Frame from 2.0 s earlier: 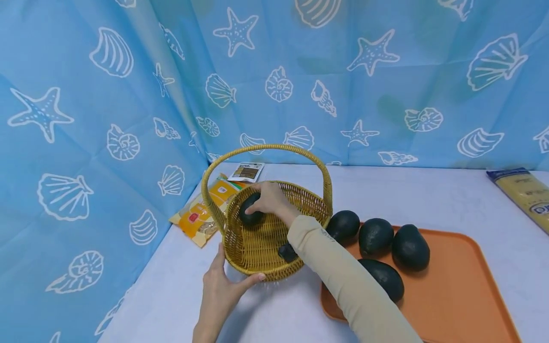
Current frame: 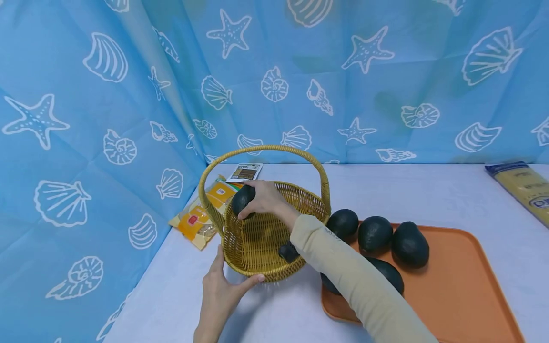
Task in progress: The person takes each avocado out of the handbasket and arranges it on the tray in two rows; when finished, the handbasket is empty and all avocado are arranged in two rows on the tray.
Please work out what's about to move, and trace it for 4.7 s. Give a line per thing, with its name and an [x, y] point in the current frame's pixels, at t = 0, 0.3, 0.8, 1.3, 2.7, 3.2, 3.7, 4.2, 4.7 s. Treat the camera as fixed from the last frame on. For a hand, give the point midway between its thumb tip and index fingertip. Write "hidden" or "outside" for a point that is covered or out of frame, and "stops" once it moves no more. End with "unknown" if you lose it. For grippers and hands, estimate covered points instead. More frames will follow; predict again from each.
dark green avocado: [244, 201] [247, 199] [255, 203] [267, 210] [327, 248] [377, 262] [418, 282] [426, 294] [419, 303]
right hand: [246, 197] [248, 195] [256, 198] [265, 206] [324, 241] [372, 254] [411, 271] [420, 283] [415, 290]

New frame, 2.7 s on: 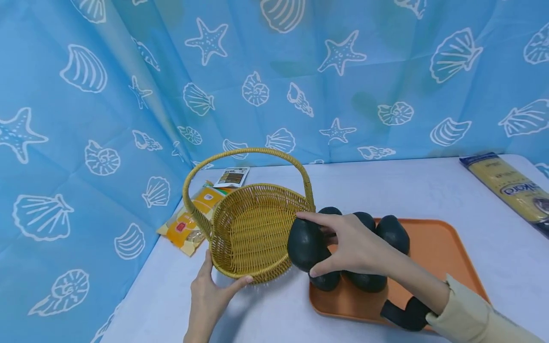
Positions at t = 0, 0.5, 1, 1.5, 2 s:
dark green avocado: [307, 245] [355, 255] [396, 273] [406, 284] [400, 293]
right hand: [305, 239] [351, 248] [391, 263] [400, 273] [396, 281]

